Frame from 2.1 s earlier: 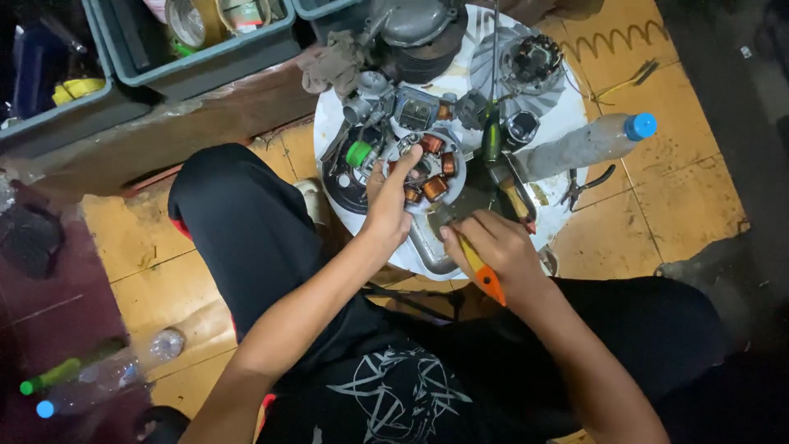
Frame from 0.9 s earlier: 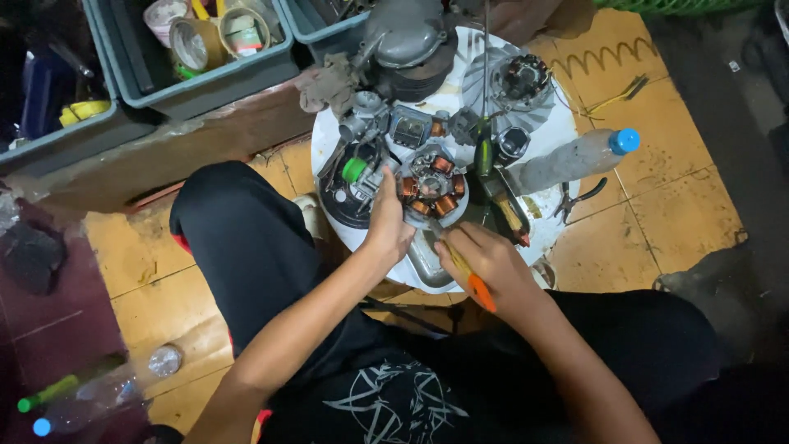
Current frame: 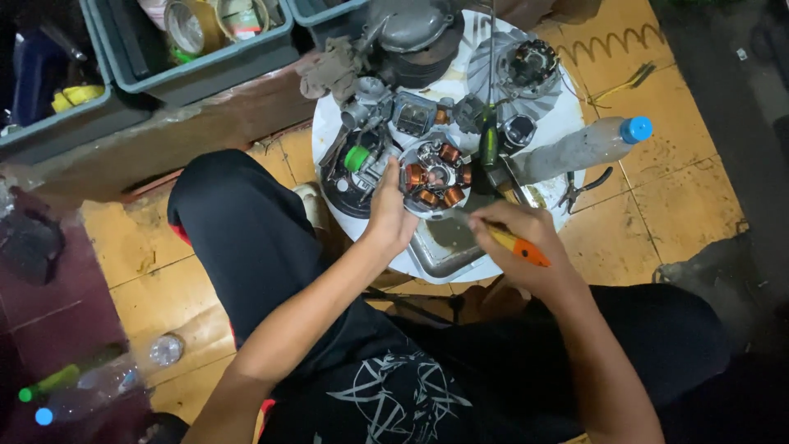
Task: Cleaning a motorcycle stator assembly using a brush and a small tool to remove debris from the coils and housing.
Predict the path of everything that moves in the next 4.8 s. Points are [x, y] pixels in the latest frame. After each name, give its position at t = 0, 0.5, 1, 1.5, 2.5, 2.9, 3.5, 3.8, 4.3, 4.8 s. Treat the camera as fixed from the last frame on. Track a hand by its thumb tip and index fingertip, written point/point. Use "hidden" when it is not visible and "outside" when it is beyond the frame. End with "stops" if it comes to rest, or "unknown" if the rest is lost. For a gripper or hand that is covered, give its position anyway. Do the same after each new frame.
stator assembly with copper coils: [435, 178] [441, 176] [442, 179] [444, 183] [436, 184] [436, 184] [438, 184] [447, 194] [462, 207] [457, 219]
paintbrush with yellow and orange handle: [497, 236] [478, 243] [468, 261] [468, 257] [474, 271] [471, 274] [458, 263] [466, 262] [482, 260] [517, 217]
left hand: [390, 161]/[404, 155] [406, 155]/[397, 156] [410, 154]/[403, 161] [411, 160]/[404, 164] [392, 162]/[417, 161] [395, 162]/[412, 160] [402, 162]/[410, 159] [425, 155]/[417, 151] [441, 181]/[474, 181] [436, 173]/[474, 203]
right hand: [474, 222]/[468, 221] [447, 226]/[441, 223] [442, 241]/[440, 241] [448, 245]/[444, 250] [448, 241]/[453, 247] [454, 248]/[454, 252] [431, 243]/[430, 244] [439, 240]/[435, 242] [457, 230]/[462, 233] [491, 188]/[497, 206]

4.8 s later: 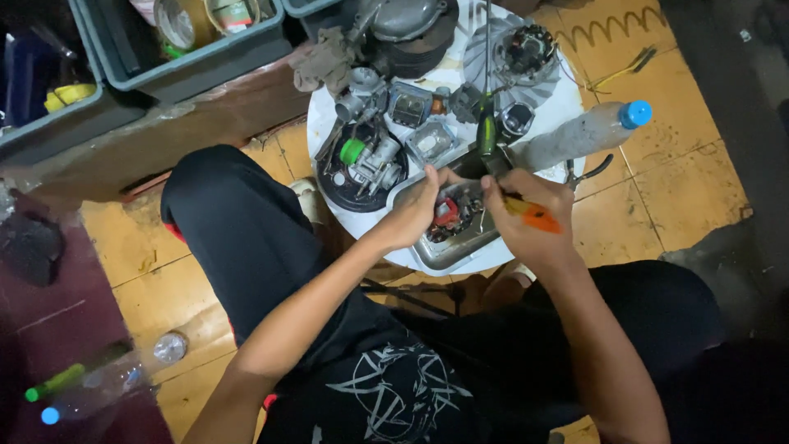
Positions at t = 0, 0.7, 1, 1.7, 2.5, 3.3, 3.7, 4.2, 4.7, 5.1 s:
stator assembly with copper coils: [455, 211] [456, 210] [454, 211] [457, 221] [443, 193] [437, 185] [437, 184] [434, 182] [430, 175] [422, 168]
paintbrush with yellow and orange handle: [515, 207] [528, 201] [507, 215] [554, 183] [568, 206] [543, 214] [549, 205] [547, 218] [513, 232] [479, 248]
left hand: [432, 165]/[472, 194] [430, 164]/[468, 198] [436, 168]/[463, 196] [450, 182]/[456, 219] [412, 130]/[436, 153] [401, 126]/[424, 146] [401, 129]/[422, 157] [396, 127]/[415, 157] [385, 129]/[410, 156] [382, 131]/[403, 156]
right hand: [488, 178]/[495, 197] [494, 173]/[501, 205] [476, 190]/[487, 217] [512, 171]/[523, 197] [524, 191]/[528, 203] [503, 184]/[512, 178] [511, 182]/[522, 174] [502, 198]/[512, 188] [482, 212]/[488, 192] [458, 222]/[459, 225]

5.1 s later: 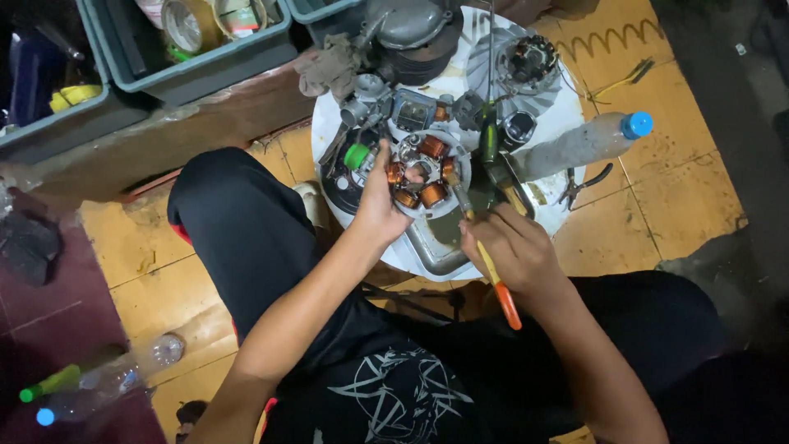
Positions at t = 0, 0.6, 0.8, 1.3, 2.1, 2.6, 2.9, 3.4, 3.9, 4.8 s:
stator assembly with copper coils: [425, 173] [423, 172] [422, 172] [422, 171] [435, 185] [441, 195] [443, 193] [432, 179] stops
paintbrush with yellow and orange handle: [483, 253] [481, 254] [480, 250] [489, 247] [552, 233] [549, 245] [550, 244] [527, 242] [499, 249] [500, 249]
left hand: [386, 136]/[406, 161] [387, 128]/[413, 155] [383, 130]/[407, 157] [382, 129]/[404, 153] [401, 136]/[415, 159] [415, 134]/[429, 149] [418, 132]/[431, 152] [396, 131]/[406, 155] [389, 133]/[406, 158] [379, 134]/[413, 159]
right hand: [463, 227]/[464, 230] [458, 226]/[460, 230] [457, 222]/[459, 227] [460, 221]/[461, 222] [517, 199]/[528, 197] [506, 207]/[505, 210] [512, 211]/[510, 201] [489, 215]/[497, 195] [459, 223]/[471, 220] [474, 216]/[471, 209]

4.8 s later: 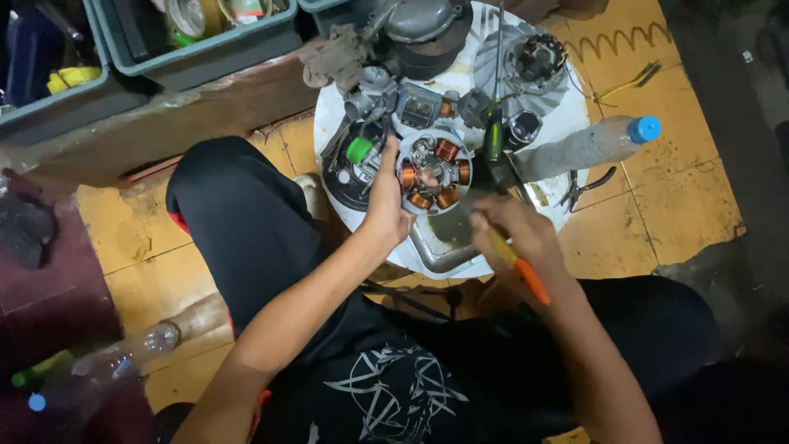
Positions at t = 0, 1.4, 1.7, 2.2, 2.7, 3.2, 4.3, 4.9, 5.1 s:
paintbrush with yellow and orange handle: [503, 249] [488, 246] [522, 235] [536, 226] [524, 242] [516, 249] [504, 226] [484, 235] [491, 222]
left hand: [385, 128]/[418, 154] [373, 141]/[422, 159] [397, 140]/[419, 165] [398, 134]/[408, 159] [395, 133]/[403, 152] [403, 134]/[409, 152] [386, 140]/[402, 156] [377, 140]/[408, 151] [379, 139]/[413, 150]
right hand: [479, 215]/[476, 208] [460, 220]/[469, 210] [487, 209]/[509, 187] [503, 200]/[525, 179] [487, 207]/[517, 192] [490, 213]/[499, 196] [488, 197]/[497, 185] [463, 204]/[469, 193] [470, 196]/[472, 185]

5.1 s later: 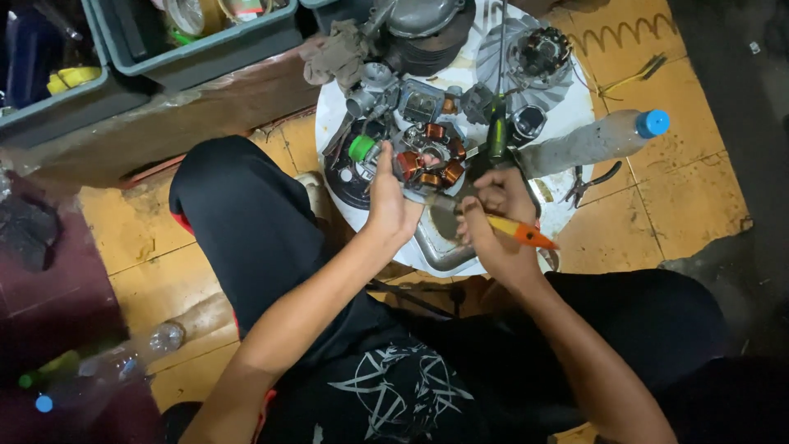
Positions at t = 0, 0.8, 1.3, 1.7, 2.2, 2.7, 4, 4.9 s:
stator assembly with copper coils: [429, 162] [434, 171] [438, 171] [447, 182] [456, 189] [462, 196] [464, 206] [462, 200]
paintbrush with yellow and orange handle: [496, 222] [488, 246] [486, 255] [517, 238] [507, 249] [505, 259] [508, 267] [501, 267]
left hand: [382, 138]/[416, 149] [382, 147]/[423, 157] [392, 147]/[429, 156] [422, 148]/[411, 149] [431, 156]/[440, 177] [441, 162]/[448, 182] [424, 161]/[459, 190] [417, 153]/[452, 178]
right hand: [474, 196]/[476, 184] [464, 215]/[465, 218] [467, 218]/[467, 219] [491, 206]/[494, 193] [470, 220]/[477, 211] [472, 223]/[471, 221] [482, 231]/[474, 225] [472, 234]/[467, 227]

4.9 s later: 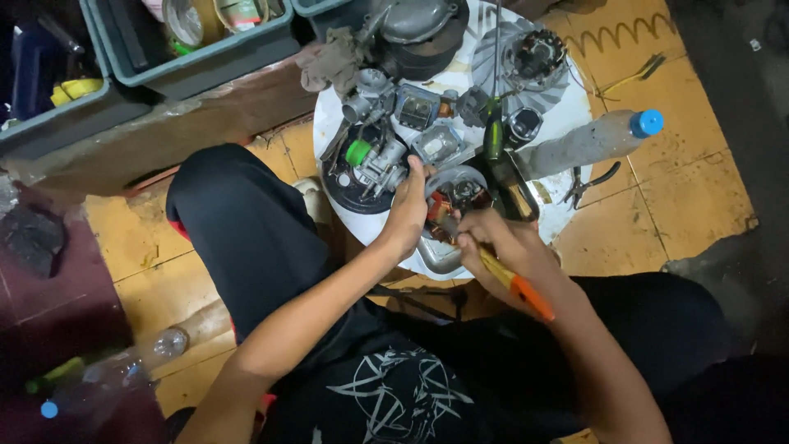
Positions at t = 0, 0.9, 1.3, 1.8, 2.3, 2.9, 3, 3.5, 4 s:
stator assembly with copper coils: [456, 201] [450, 198] [452, 196] [456, 205] [463, 211] [462, 226] [463, 227] [455, 216] [454, 203]
paintbrush with yellow and orange handle: [496, 266] [546, 242] [542, 239] [541, 253] [519, 273] [567, 229] [579, 228] [591, 224] [526, 261]
left hand: [410, 155]/[447, 179] [398, 147]/[431, 156] [405, 143]/[440, 154] [418, 176]/[447, 191] [434, 186]/[463, 196] [451, 187]/[466, 211] [448, 187]/[461, 214] [417, 146]/[440, 188] [408, 143]/[439, 170]
right hand: [465, 235]/[461, 228] [527, 195]/[525, 189] [514, 203]/[516, 192] [505, 212]/[504, 208] [483, 235]/[482, 227] [533, 207]/[530, 182] [543, 207]/[535, 188] [546, 194]/[547, 185] [501, 223]/[503, 223]

